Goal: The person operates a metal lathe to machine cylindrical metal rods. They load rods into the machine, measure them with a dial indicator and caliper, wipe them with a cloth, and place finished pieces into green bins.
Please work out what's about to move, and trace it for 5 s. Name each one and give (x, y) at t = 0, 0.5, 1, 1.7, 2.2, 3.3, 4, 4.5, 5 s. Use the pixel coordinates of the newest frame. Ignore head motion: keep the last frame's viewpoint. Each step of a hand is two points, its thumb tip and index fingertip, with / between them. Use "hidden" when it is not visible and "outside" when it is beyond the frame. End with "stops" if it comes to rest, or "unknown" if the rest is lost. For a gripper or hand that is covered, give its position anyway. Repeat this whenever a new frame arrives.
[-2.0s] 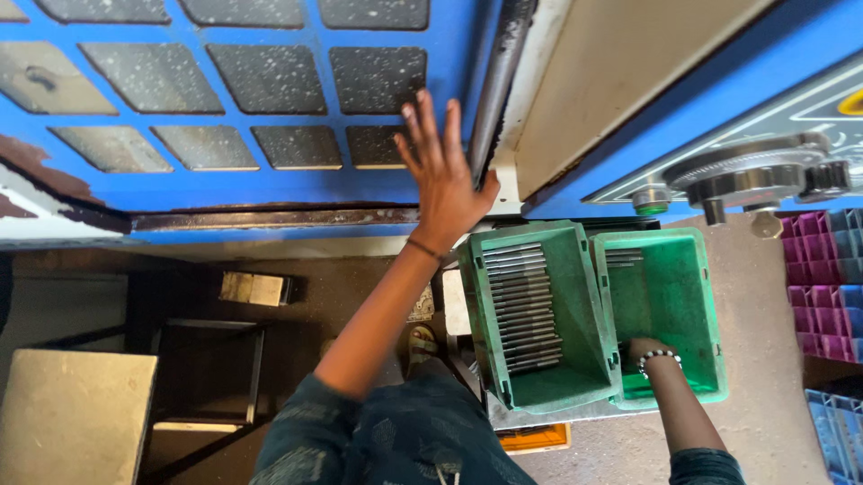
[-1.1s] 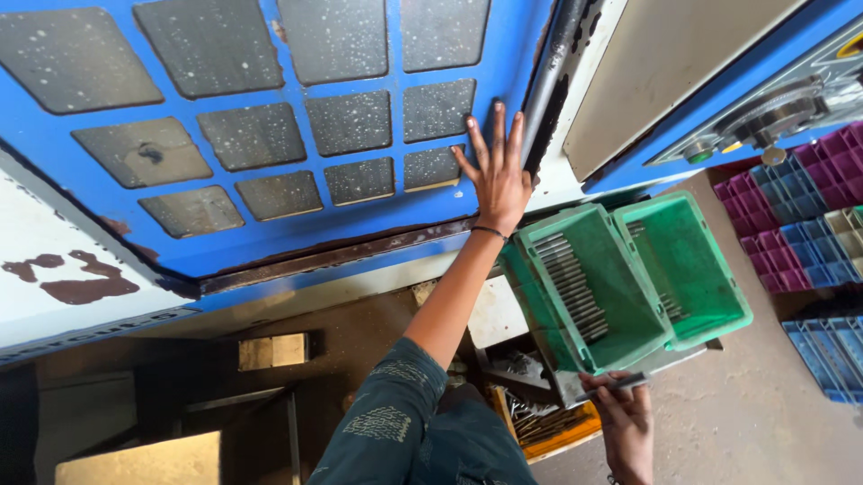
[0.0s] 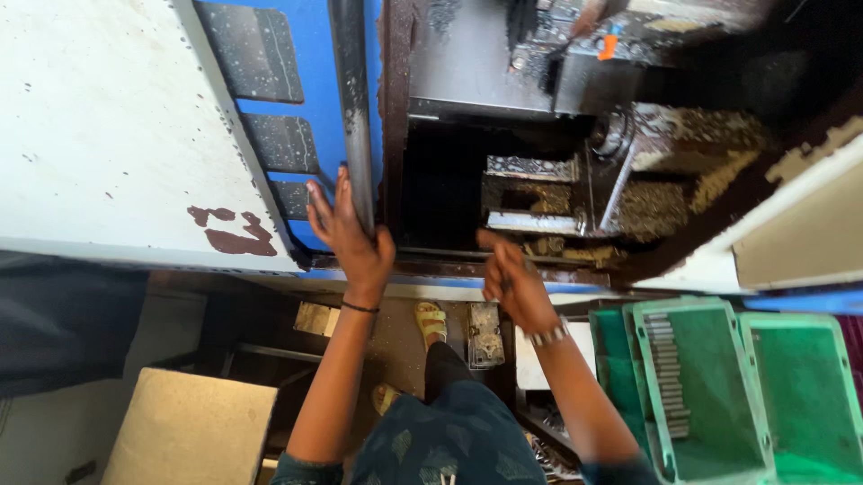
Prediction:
blue sliding lathe door: (297, 121) (279, 134) (292, 152) (264, 165) (257, 176) (286, 160) (284, 161) (308, 172) (289, 135)
steel rod: (482, 266) (423, 166) (449, 145) (427, 128) (427, 134) (423, 116) stops
shiny machined steel rod: hidden (418, 127) (452, 133) (436, 144) (428, 172) (423, 144) (450, 152) (649, 289) (818, 346)
left hand: (375, 228)/(343, 179) (359, 233)/(336, 203) (360, 239)/(357, 232) (359, 236)/(339, 206) (357, 226)/(329, 204) (360, 237)/(346, 223) (365, 231)/(352, 221) (362, 227)/(359, 218) (353, 200)/(335, 186)
right hand: (501, 249)/(481, 241) (442, 120)/(422, 122) (492, 124)/(468, 125) (442, 111)/(426, 111) (430, 112)/(411, 134) (396, 159)/(444, 122) (441, 159)/(454, 133) (644, 297)/(641, 289) (801, 333)/outside

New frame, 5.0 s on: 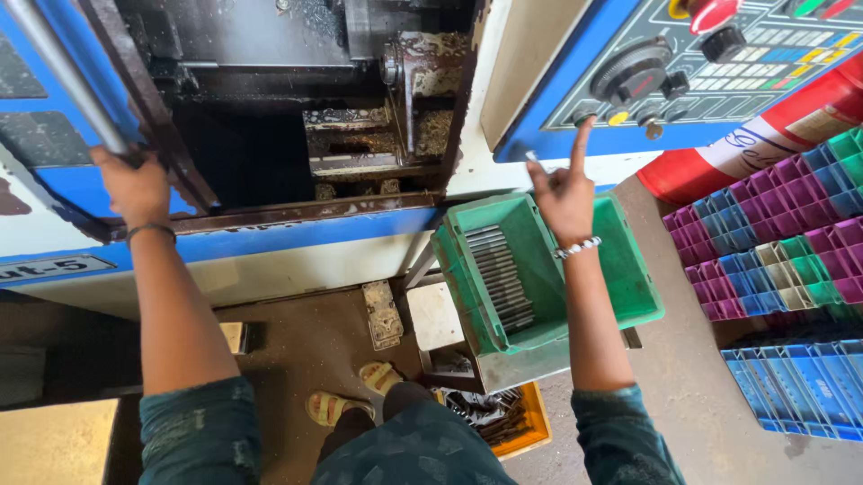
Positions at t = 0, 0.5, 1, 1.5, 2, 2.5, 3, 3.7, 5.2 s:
blue sliding lathe door: (61, 108) (167, 127) (299, 134) (318, 85) (318, 85) (318, 85) (318, 85) (318, 85) hidden
shiny machined steel rod: (538, 168) (455, 284) (446, 305) (369, 306) (330, 408) outside outside outside outside
left hand: (140, 154)/(113, 141) (336, 154)/(318, 140) (442, 173)/(429, 133) (372, 310)/(373, 299) (330, 422)/(306, 416) outside outside outside outside
right hand: (532, 167)/(602, 120) (457, 295)/(454, 286) (448, 312)/(449, 313) (387, 310)/(377, 299) (345, 394)/(322, 396) outside outside outside outside

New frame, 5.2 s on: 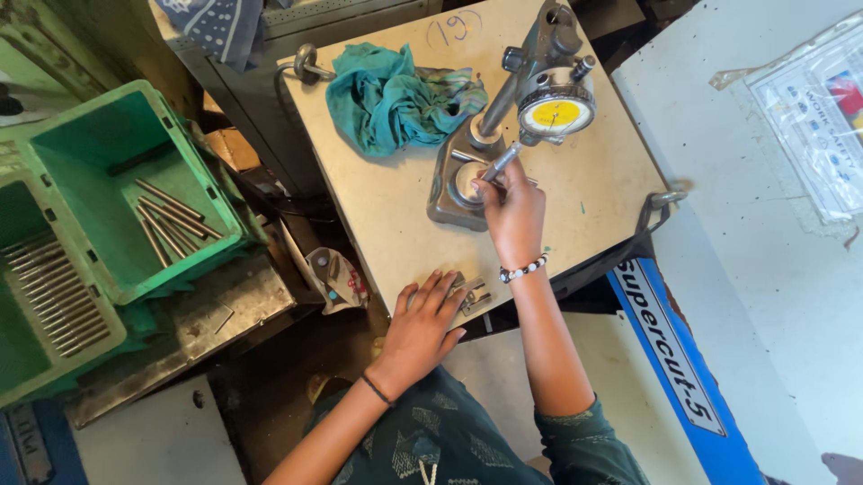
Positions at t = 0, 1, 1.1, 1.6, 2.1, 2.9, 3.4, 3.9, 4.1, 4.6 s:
shiny machined steel rod: (499, 166) (497, 159) (498, 167) (500, 158) (499, 157) (542, 244) (521, 229) (504, 174) (504, 166) (501, 158)
larger flat metal snap gauge: (456, 291) (456, 291) (456, 291) (456, 291) (456, 291) (436, 294) (431, 297) stops
left hand: (460, 332)/(461, 288) (442, 339)/(438, 315) (442, 337)/(437, 314) (441, 337)/(436, 314) (441, 338)/(436, 315) (441, 311)/(426, 299) (435, 308)/(422, 294) (430, 298)/(418, 293) stops
right hand: (479, 181)/(492, 168) (479, 179)/(492, 161) (478, 183)/(493, 163) (478, 178)/(493, 164) (479, 176)/(492, 161) (543, 247)/(529, 252) (510, 244)/(506, 234) (488, 189)/(492, 173) (486, 186)/(493, 167) (486, 179)/(493, 163)

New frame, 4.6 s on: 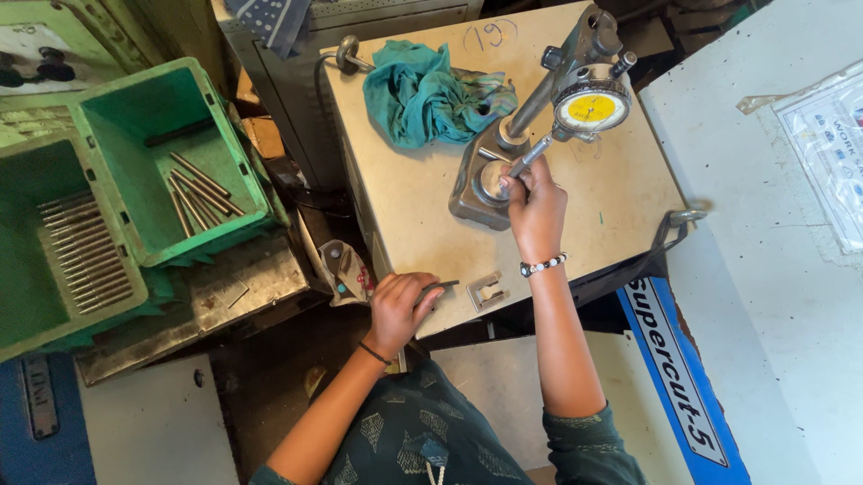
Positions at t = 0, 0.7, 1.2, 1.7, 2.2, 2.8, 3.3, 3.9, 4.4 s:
shiny machined steel rod: (527, 159) (528, 176) (563, 255) (545, 220) (631, 241) (536, 175) (528, 170) (529, 160) (528, 158)
teal cloth: (430, 96) (430, 96) (436, 93) (468, 159) (468, 166) (412, 79) (404, 98) stops
larger flat metal snap gauge: (441, 286) (451, 283) (460, 280) stops
left hand: (442, 292)/(432, 283) (449, 294)/(456, 273) (427, 132)/(413, 83) (495, 189)/(494, 170) (502, 209)/(512, 192) (447, 145)/(429, 83) (461, 319)/(470, 283) (462, 309)/(469, 280) (461, 306)/(467, 282)
right hand: (510, 178)/(518, 163) (505, 193)/(515, 183) (530, 255)/(538, 243) (512, 205)/(522, 192) (607, 226)/(615, 222) (510, 183)/(530, 168) (501, 186)/(521, 173) (500, 180)/(522, 170) (500, 180)/(524, 161)

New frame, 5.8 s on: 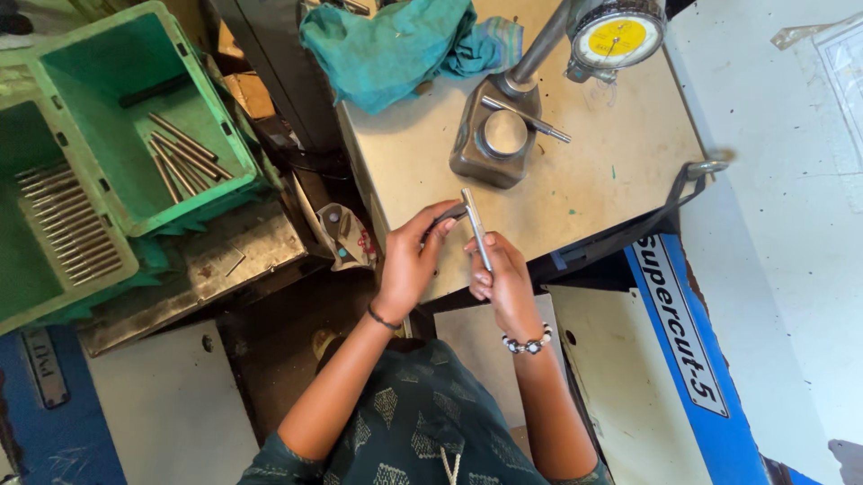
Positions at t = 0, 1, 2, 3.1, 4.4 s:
shiny machined steel rod: (477, 232) (460, 257) (531, 288) (497, 285) outside
larger flat metal snap gauge: (448, 216) (448, 258) (442, 218) (442, 218) hidden
smaller flat metal snap gauge: (493, 255) (493, 255) (489, 268) (492, 293) hidden
left hand: (450, 221)/(452, 203) (448, 265)/(468, 239) (475, 284)/(497, 259) (471, 300)/(493, 281) outside
right hand: (488, 236)/(471, 253) (477, 256)/(456, 276) (532, 287)/(516, 290) (523, 280)/(495, 310) outside

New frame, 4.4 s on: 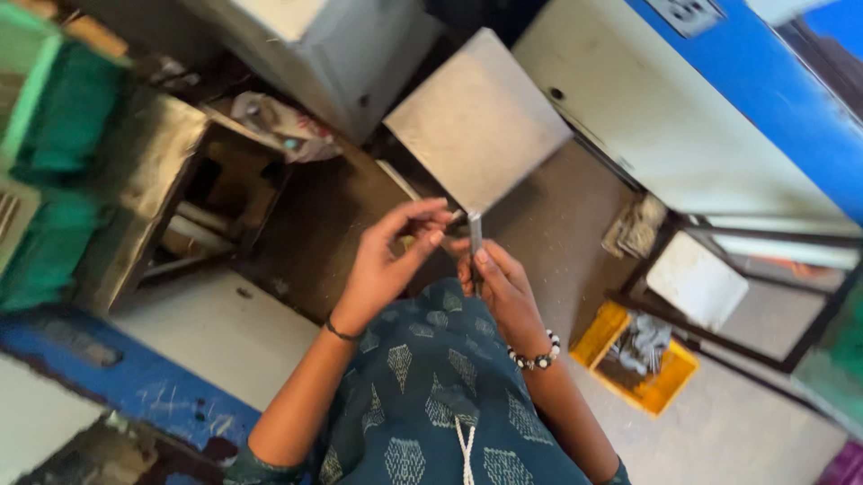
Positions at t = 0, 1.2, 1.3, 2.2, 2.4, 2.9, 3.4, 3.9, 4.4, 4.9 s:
shiny machined steel rod: (476, 251) (841, 361) outside (817, 354) hidden hidden hidden hidden hidden hidden
left hand: (434, 239)/(439, 211) outside outside outside outside outside (804, 415)/(798, 400) (723, 436)/(721, 428) (616, 369)/(625, 366) unknown
right hand: (481, 255)/(456, 250) (851, 365)/(850, 354) outside (835, 343)/(837, 355) (830, 327)/outside (824, 318)/(841, 294) outside (739, 448)/(740, 442) (606, 391)/(608, 387) (592, 357)/(595, 356)

